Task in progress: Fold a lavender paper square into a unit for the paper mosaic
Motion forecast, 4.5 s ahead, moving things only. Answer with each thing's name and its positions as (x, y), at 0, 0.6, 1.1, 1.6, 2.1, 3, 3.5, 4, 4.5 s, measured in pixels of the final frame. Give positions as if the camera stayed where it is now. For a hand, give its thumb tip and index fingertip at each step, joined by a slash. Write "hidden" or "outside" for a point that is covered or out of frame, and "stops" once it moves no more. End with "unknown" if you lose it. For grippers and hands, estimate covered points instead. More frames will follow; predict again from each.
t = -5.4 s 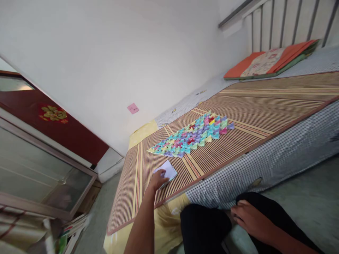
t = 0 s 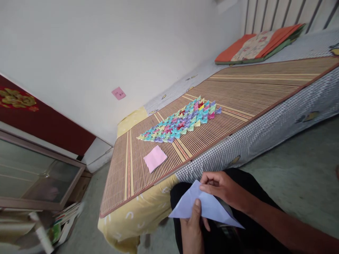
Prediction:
lavender paper square: (201, 205) (208, 200) (205, 195) (190, 191) (188, 186) (195, 190) (196, 190) (195, 190) (196, 187)
left hand: (196, 198)/(200, 204) (185, 193)/(190, 210) (199, 191)/(202, 203) (186, 184)/(184, 182) (193, 185)/(194, 185) (196, 185)/(193, 181) (202, 185)/(198, 183) (202, 185)/(195, 178) (211, 189)/(208, 192)
right hand: (199, 187)/(205, 191) (202, 179)/(208, 184) (201, 177)/(207, 183) (212, 189)/(201, 184) (205, 183)/(211, 189) (205, 181)/(214, 188) (206, 180)/(214, 188) (206, 182)/(213, 184) (205, 178)/(214, 186)

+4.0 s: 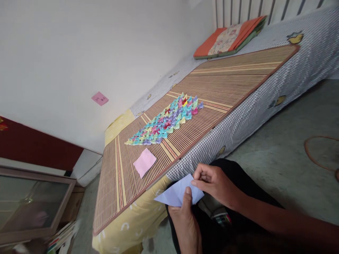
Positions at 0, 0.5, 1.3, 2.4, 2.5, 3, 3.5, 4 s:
lavender paper square: (182, 192) (184, 188) (187, 179) (188, 192) (187, 192) (192, 197) (195, 196) (197, 191)
left hand: (188, 185)/(183, 178) (197, 187)/(196, 190) (182, 189)/(181, 190) (192, 196)/(191, 204) (190, 196)/(190, 204) (189, 194)/(191, 197) (197, 194)/(199, 193) (203, 194)/(209, 197)
right hand: (192, 181)/(199, 182) (191, 177)/(201, 184) (194, 170)/(201, 177) (194, 176)/(187, 173) (193, 184)/(190, 186) (189, 188)/(201, 193) (191, 186)/(198, 191) (193, 182)/(201, 187)

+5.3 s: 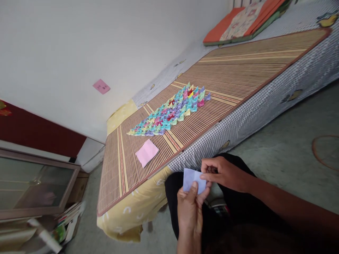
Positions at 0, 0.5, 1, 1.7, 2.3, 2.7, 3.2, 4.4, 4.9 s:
left hand: (199, 181)/(200, 177) (201, 182)/(204, 176) (204, 184)/(207, 180) (204, 184)/(207, 180) (194, 181)/(188, 167) (193, 184)/(188, 169) (193, 178)/(191, 172) (197, 182)/(195, 186) (197, 179)/(201, 176)
right hand: (200, 177)/(207, 179) (201, 174)/(198, 174) (203, 178)/(202, 174) (201, 181)/(203, 182) (203, 181)/(198, 185) (204, 181)/(198, 186) (203, 183)/(198, 188) (195, 177)/(200, 182) (195, 173)/(204, 177)

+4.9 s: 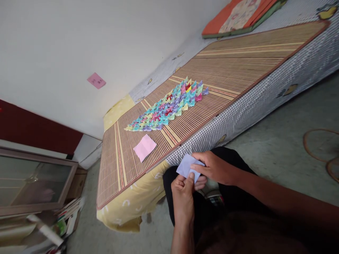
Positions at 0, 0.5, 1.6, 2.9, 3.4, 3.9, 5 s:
lavender paper square: (191, 169) (190, 169) (186, 169) (193, 181) (190, 179) (193, 177) (193, 179)
left hand: (193, 171)/(197, 168) (194, 171)/(199, 169) (193, 173)/(193, 168) (182, 172)/(190, 170) (187, 175)/(189, 169) (191, 175)/(193, 168) (194, 177)/(196, 184)
right hand: (191, 166)/(200, 169) (193, 167)/(204, 168) (192, 165)/(200, 171) (198, 178)/(194, 183) (195, 182)/(194, 187) (194, 174)/(200, 179) (195, 176)/(199, 176)

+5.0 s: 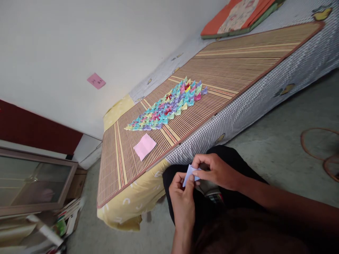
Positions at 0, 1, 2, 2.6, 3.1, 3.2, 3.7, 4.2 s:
lavender paper square: (192, 175) (199, 173) (188, 170) (191, 172) stops
left hand: (193, 173)/(195, 180) (193, 171)/(195, 179) (182, 170)/(186, 179) (183, 170)/(189, 178) (194, 172)/(197, 179) (191, 171)/(195, 180) (190, 171)/(191, 176) (189, 172)/(190, 175)
right hand: (194, 173)/(197, 173) (191, 167)/(202, 173) (195, 176)/(207, 179) (193, 170)/(201, 174) (192, 170)/(199, 174) (191, 168)/(199, 174) (192, 168)/(196, 170) (193, 167)/(198, 173)

